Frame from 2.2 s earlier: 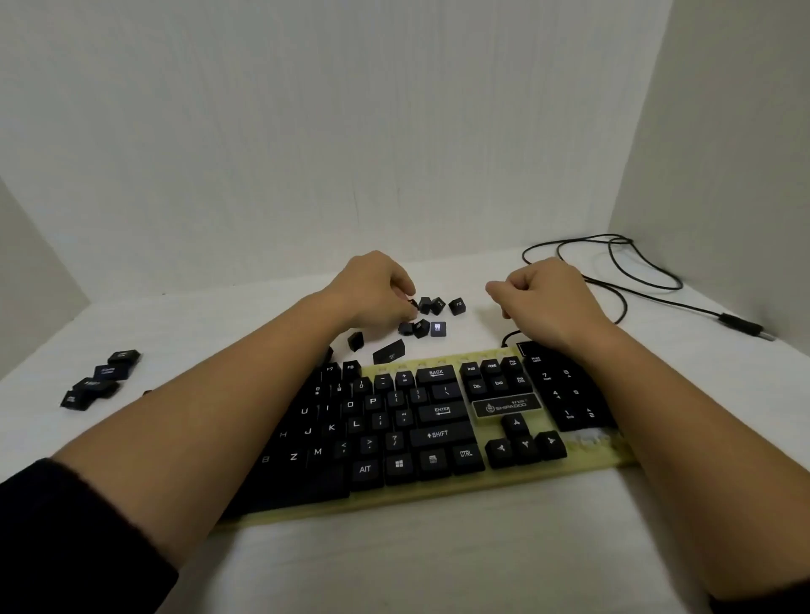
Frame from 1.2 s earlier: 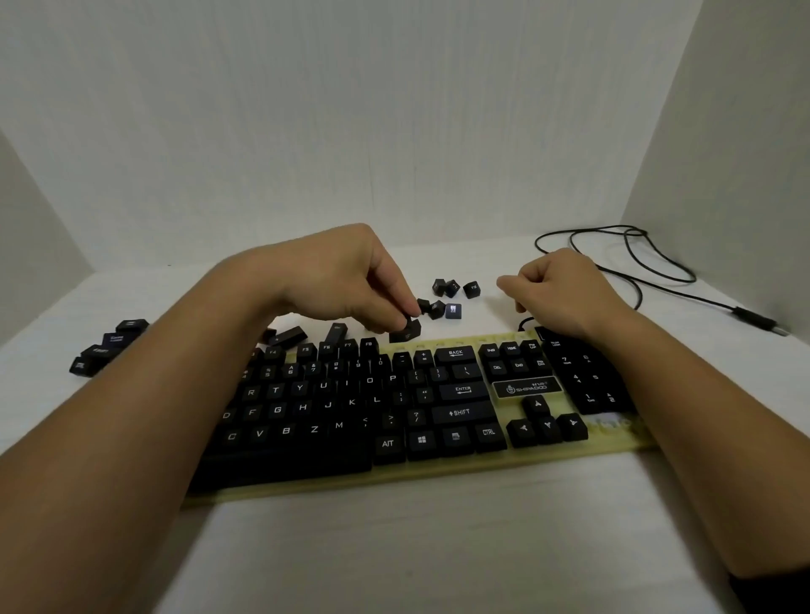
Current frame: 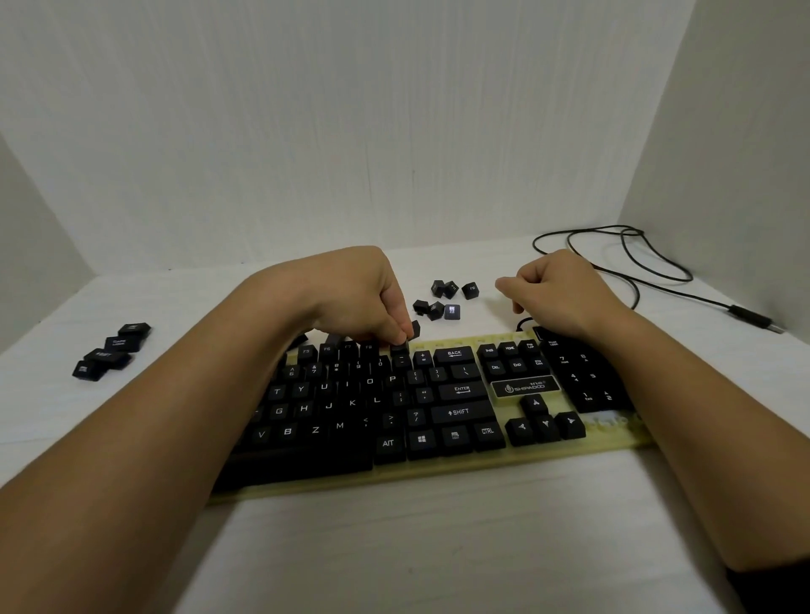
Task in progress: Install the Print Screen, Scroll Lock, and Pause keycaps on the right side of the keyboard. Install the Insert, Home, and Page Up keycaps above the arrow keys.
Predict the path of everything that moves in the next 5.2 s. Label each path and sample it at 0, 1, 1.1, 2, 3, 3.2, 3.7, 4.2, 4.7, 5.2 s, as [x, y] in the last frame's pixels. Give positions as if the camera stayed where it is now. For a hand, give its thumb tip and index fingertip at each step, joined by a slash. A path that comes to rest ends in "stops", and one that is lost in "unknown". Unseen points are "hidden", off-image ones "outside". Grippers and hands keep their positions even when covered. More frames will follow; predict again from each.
small black keycap (F10): [438, 287] [438, 287] [440, 285] [433, 306] [419, 345] stops
small black keycap (F11): [451, 289] [451, 289] [451, 289] [451, 289] [451, 289] [451, 289] [451, 289] [451, 289] [448, 304] [446, 321]
left hand: [406, 335]/[414, 335] [439, 295]/[447, 270] [440, 294]/[449, 275] [427, 324]/[449, 305] [424, 336]/[434, 335] [427, 339]/[432, 342] [416, 282]/[427, 288] [445, 276]/[452, 261] [443, 283]/[453, 282] [453, 292]/[470, 288]
right hand: [506, 282]/[525, 314] [513, 289]/[548, 294] [513, 290]/[549, 295] [514, 288]/[545, 292] [511, 287]/[545, 296] stops

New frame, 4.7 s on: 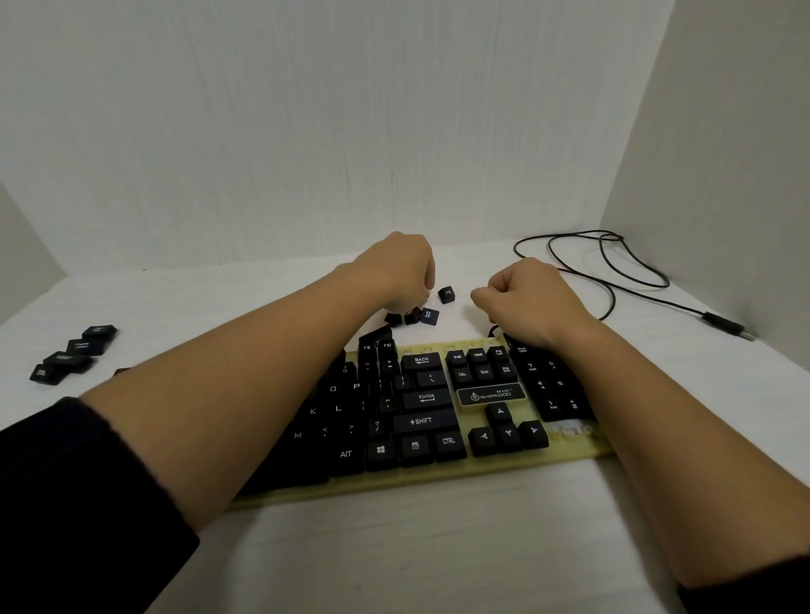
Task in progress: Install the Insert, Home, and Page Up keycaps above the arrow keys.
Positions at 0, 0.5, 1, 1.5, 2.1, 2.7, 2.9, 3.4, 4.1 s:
small black keycap (F11): [422, 309] [417, 327] [412, 347] stops
left hand: [418, 287]/[430, 286] [422, 297]/[439, 293] [422, 337]/[426, 332] [417, 338]/[415, 335] [420, 341]/[417, 337] [413, 340]/[410, 339] [413, 341]/[410, 340] [406, 285]/[413, 290] [450, 301]/[466, 286]

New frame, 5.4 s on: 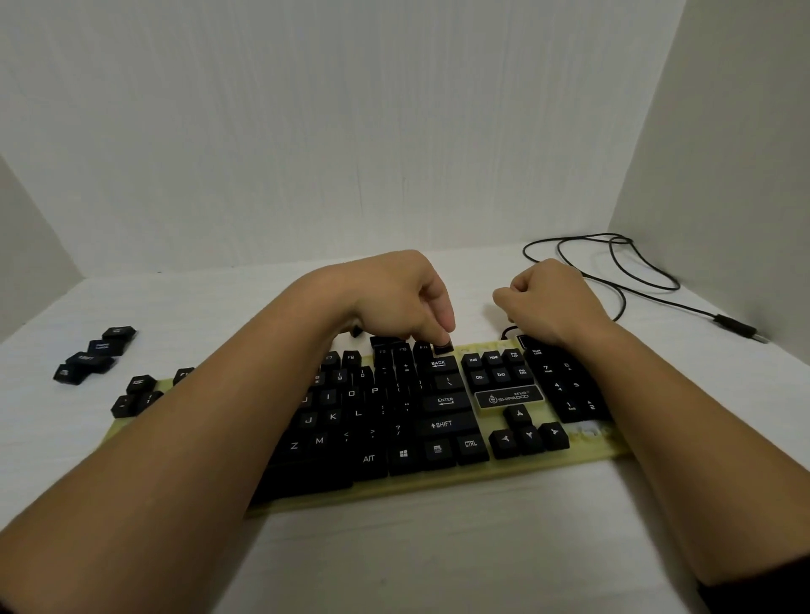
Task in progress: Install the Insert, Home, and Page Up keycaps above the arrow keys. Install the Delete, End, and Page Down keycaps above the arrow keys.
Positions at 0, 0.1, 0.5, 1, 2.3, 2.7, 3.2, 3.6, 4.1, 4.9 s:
small black keycap (F12): [443, 347] [442, 349] [441, 348] [442, 351] [421, 349] stops
small black keycap (Print Screen): [406, 322] [406, 322] [406, 322] [406, 322] [406, 322] [406, 322] [404, 324] [404, 327] [408, 309] [402, 299]
left hand: [447, 342]/[452, 331] [449, 344]/[455, 337] [448, 339]/[450, 334] [449, 343]/[452, 338] [310, 366]/[321, 351] [296, 362]/[314, 357] stops
right hand: [508, 297]/[535, 306] [508, 298]/[537, 306] [508, 297]/[537, 306] [507, 296]/[534, 306] [478, 299]/[504, 314] [411, 314]/[398, 300] [408, 327]/[402, 326] [421, 320]/[396, 303] [415, 317]/[393, 299] [404, 314]/[389, 288]

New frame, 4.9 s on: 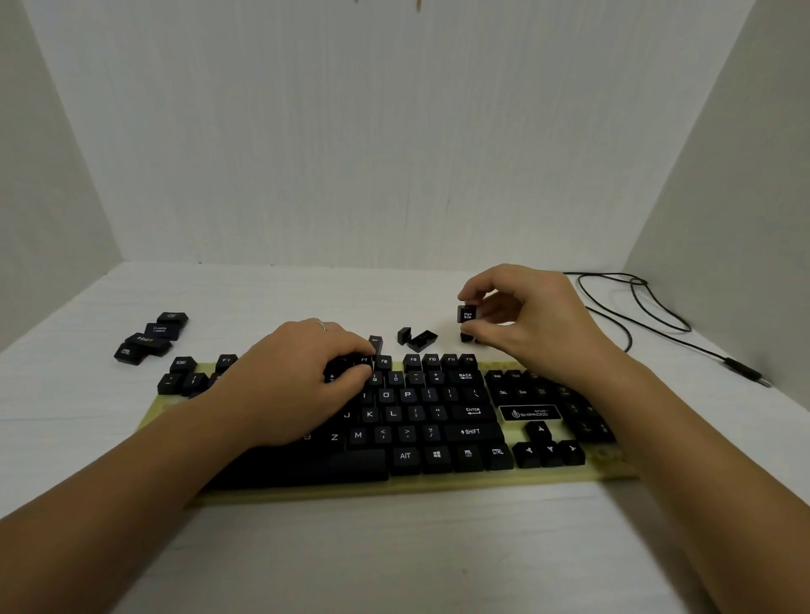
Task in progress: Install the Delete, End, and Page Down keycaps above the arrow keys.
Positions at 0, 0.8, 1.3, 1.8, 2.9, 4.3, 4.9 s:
small black keycap (Print Screen): [467, 313] [492, 344] [489, 358] stops
small black keycap (Scroll Lock): [467, 335] [467, 335] [467, 335] [467, 335] [467, 333] [508, 358] [505, 360]
right hand: [465, 327]/[461, 302] [498, 352]/[497, 344] [496, 359]/[490, 354] [493, 369]/[494, 371] [472, 337]/[458, 324] [517, 361]/[510, 355] [518, 365]/[510, 363]

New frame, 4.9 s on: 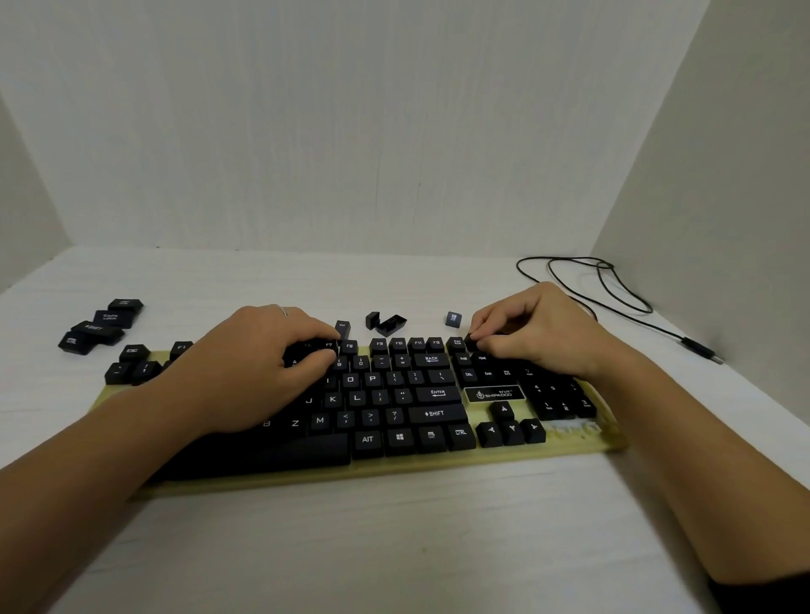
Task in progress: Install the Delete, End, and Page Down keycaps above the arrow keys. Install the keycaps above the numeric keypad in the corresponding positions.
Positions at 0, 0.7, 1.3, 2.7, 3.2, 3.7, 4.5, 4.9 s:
small black keycap (Pause): [453, 319] [453, 319] [464, 303] [490, 339] stops
right hand: [485, 348]/[476, 345] [482, 316]/[472, 311] [462, 317]/[451, 297] [495, 341]/[495, 341] [494, 348]/[496, 350] [482, 315]/[486, 326] [392, 335]/[387, 309] [410, 333]/[412, 318]

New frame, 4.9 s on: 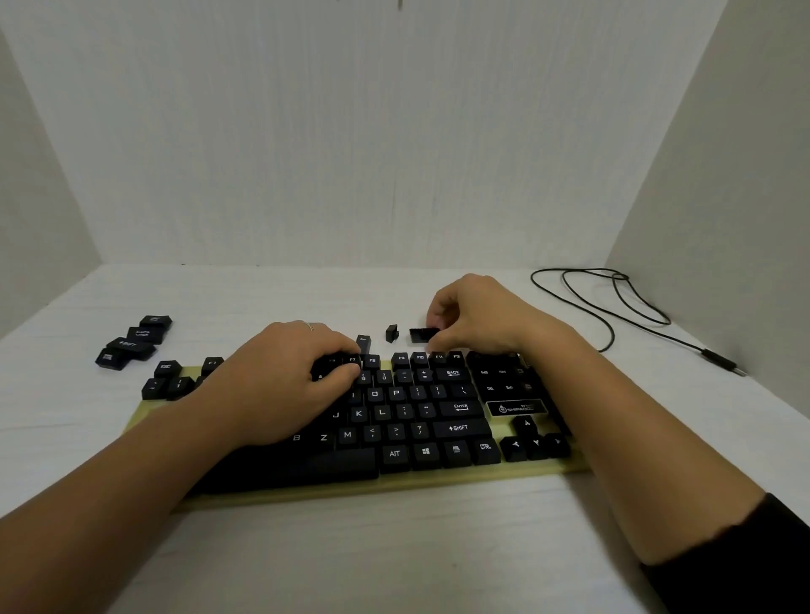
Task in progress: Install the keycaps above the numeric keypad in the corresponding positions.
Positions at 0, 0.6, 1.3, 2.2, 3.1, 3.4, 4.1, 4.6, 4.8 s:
wide black keycap (numpad 0): [424, 335] [455, 304] [496, 312] [576, 432] [561, 435] [560, 438] [571, 438] stops
left hand: [357, 361]/[367, 357] [357, 356]/[361, 358] [524, 319]/[513, 295] [607, 446]/[598, 437] [584, 441]/[579, 444] [586, 445]/[576, 450] [597, 435]/[583, 450] [414, 336]/[414, 314] [392, 333]/[413, 338]
right hand: [429, 347]/[432, 332] [466, 307]/[443, 286] [503, 315]/[506, 319] [516, 329]/[517, 335] stops

